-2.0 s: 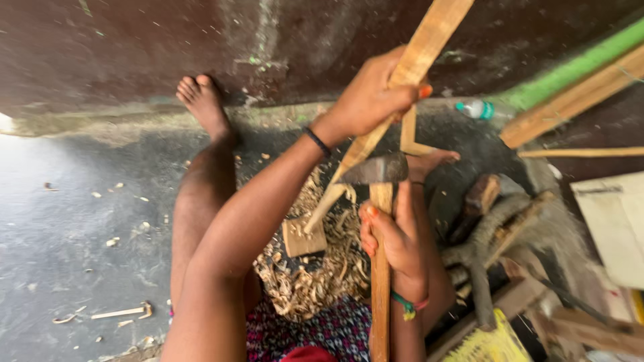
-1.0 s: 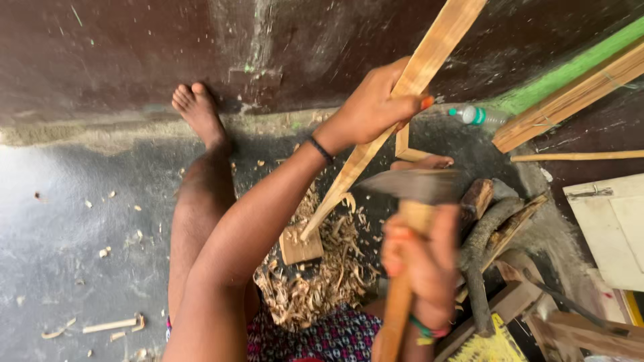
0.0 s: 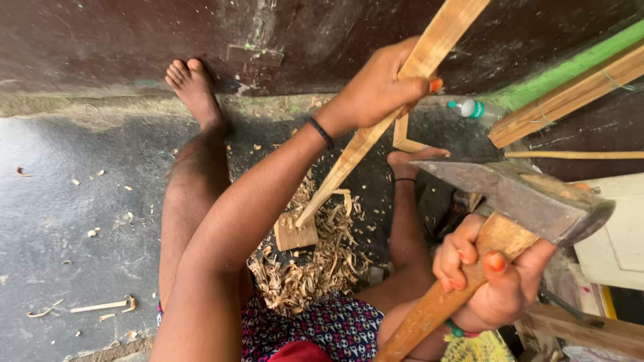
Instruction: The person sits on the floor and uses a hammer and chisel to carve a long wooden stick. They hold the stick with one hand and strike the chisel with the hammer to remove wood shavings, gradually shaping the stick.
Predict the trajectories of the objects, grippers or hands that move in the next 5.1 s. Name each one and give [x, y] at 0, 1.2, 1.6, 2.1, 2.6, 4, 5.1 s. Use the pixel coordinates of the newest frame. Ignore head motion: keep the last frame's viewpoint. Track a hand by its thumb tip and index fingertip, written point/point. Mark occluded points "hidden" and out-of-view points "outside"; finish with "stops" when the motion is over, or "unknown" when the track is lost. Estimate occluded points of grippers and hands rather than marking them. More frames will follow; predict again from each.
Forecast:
wooden-handled adze hammer: [488, 256] [365, 235] [425, 238] [378, 227] [519, 274] [376, 237] [504, 269]
left hand: [434, 85]/[433, 72] [437, 79]/[443, 55] [449, 78]/[439, 42] [424, 69]/[426, 48] [437, 92]/[432, 71] [428, 88]/[427, 71] [431, 84]/[429, 61]
right hand: [478, 257]/[489, 218] [365, 226]/[380, 200] [430, 216]/[429, 202] [381, 200]/[393, 173] [560, 285]/[565, 236] [371, 209]/[383, 181] [549, 269]/[505, 249]

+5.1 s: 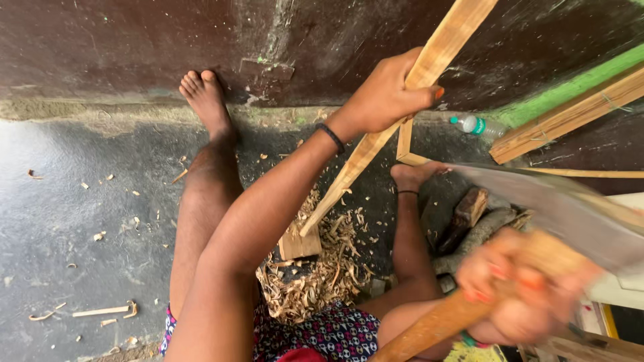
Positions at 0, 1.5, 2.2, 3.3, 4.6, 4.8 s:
long tapered wooden stick: [399, 109] [400, 114] [386, 122] [376, 121] [369, 121] [362, 125]
wooden-handled adze hammer: [508, 277] [405, 241] [379, 239] [465, 258] [343, 264] [351, 263]
left hand: [437, 93]/[435, 70] [442, 92]/[444, 65] [438, 86]/[446, 52] [431, 80]/[433, 57] [421, 68]/[421, 53] [421, 63]/[410, 62]
right hand: [553, 277]/[508, 257] [393, 217]/[409, 194] [374, 210]/[389, 181] [430, 224]/[451, 183] [336, 230]/[351, 204] [340, 230]/[350, 201]

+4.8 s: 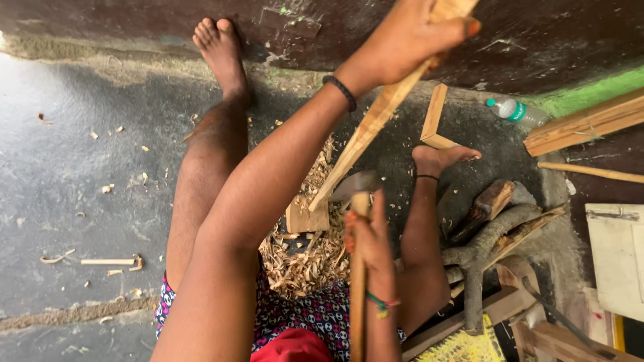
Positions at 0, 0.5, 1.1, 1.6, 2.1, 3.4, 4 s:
long tapered wooden stick: [390, 99] [400, 93] [391, 96] [391, 88] [389, 96] [391, 95] [404, 84]
wooden-handled adze hammer: [359, 245] [409, 244] [486, 253] [372, 225] [443, 247] [428, 223] [368, 225]
left hand: [473, 29]/[458, 28] [476, 42]/[478, 23] [467, 31]/[459, 14] [456, 26]/[455, 7] [472, 17]/outside [472, 23]/[465, 11] [479, 38]/[477, 12]
right hand: [351, 210]/[365, 180] [393, 206]/[401, 199] [493, 243]/[534, 219] [368, 192]/[396, 163] [414, 203]/[445, 172] [426, 201]/[452, 173] [363, 192]/[393, 157]

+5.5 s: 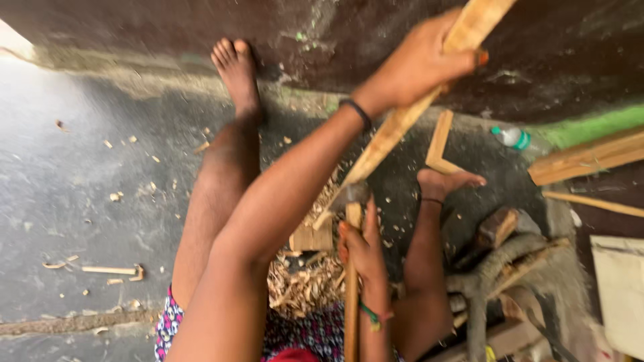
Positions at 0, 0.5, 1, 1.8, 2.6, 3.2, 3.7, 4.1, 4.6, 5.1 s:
long tapered wooden stick: [411, 109] [404, 110] [404, 110] [401, 115] [392, 111] [394, 118] [418, 116] [432, 113] [450, 129] [456, 124]
wooden-handled adze hammer: [353, 251] [492, 276] [394, 242] [405, 257] [378, 251] [368, 252] [503, 264] [388, 238] [501, 307] [396, 251]
left hand: [487, 56]/[488, 25] [488, 50]/[494, 12] [487, 51]/[485, 29] [493, 42]/[482, 16] [471, 32]/[463, 1] [479, 36]/[478, 26] [500, 57]/[489, 27] [499, 70]/[494, 30] [524, 97]/[521, 54] [512, 104]/[496, 67]
right hand: [348, 221]/[373, 189] [507, 273]/[516, 254] [392, 217]/[426, 184] [405, 228]/[441, 202] [369, 213]/[395, 182] [357, 210]/[374, 182] [507, 255]/[562, 209] [380, 206]/[407, 171] [519, 289]/[520, 275] [392, 222]/[421, 188]

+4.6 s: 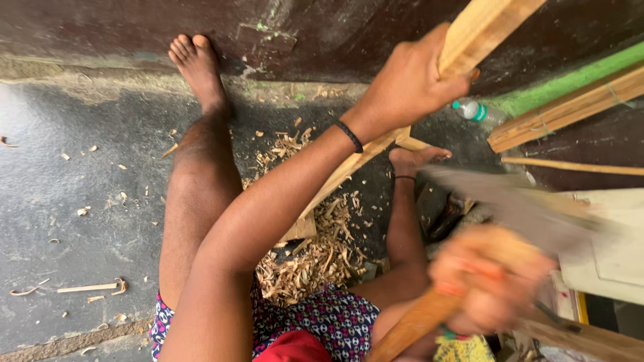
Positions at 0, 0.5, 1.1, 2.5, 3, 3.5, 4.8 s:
long tapered wooden stick: [411, 113] [415, 107] [348, 88] [336, 105] [341, 107] [344, 108] [339, 99]
wooden-handled adze hammer: [473, 271] [378, 235] [316, 255] [326, 262] [328, 262] [332, 260] [333, 260]
left hand: [471, 75]/[464, 35] [461, 82]/[444, 50] [389, 20]/[375, 13] [366, 22]/[360, 33] unknown
right hand: [487, 252]/[487, 240] [371, 208]/[396, 173] [306, 241]/[322, 215] [316, 234]/[327, 207] [317, 231]/[326, 207] [323, 227]/[343, 205] [325, 230]/[337, 206]

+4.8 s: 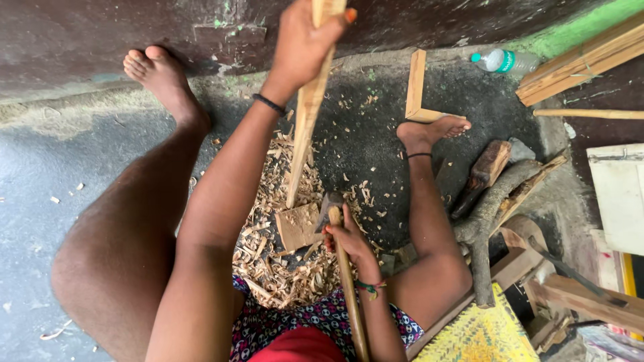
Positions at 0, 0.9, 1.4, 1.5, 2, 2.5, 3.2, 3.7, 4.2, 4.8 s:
long tapered wooden stick: [311, 96] [308, 79] [312, 72] [314, 72] [314, 75] [310, 78] [312, 83] [316, 77] [315, 80] [311, 81]
wooden-handled adze hammer: [341, 257] [345, 250] [375, 203] [403, 187] [381, 172] [363, 176] [382, 168] [446, 149] [357, 175] [353, 178]
left hand: [348, 15]/[334, 20] [338, 26]/[331, 8] [347, 20]/outside [348, 22]/outside [349, 25]/[341, 0] [346, 19]/outside [351, 23]/outside [348, 29]/[346, 1] [352, 34]/outside [346, 25]/outside
right hand: [329, 228]/[339, 201] [332, 224]/[346, 203] [367, 175]/[383, 142] [403, 149]/[400, 137] [376, 128]/[392, 96] [351, 134]/[356, 116] [393, 133]/[399, 116] [458, 111]/[448, 120] [344, 135]/[360, 101] [354, 154]/[374, 118]

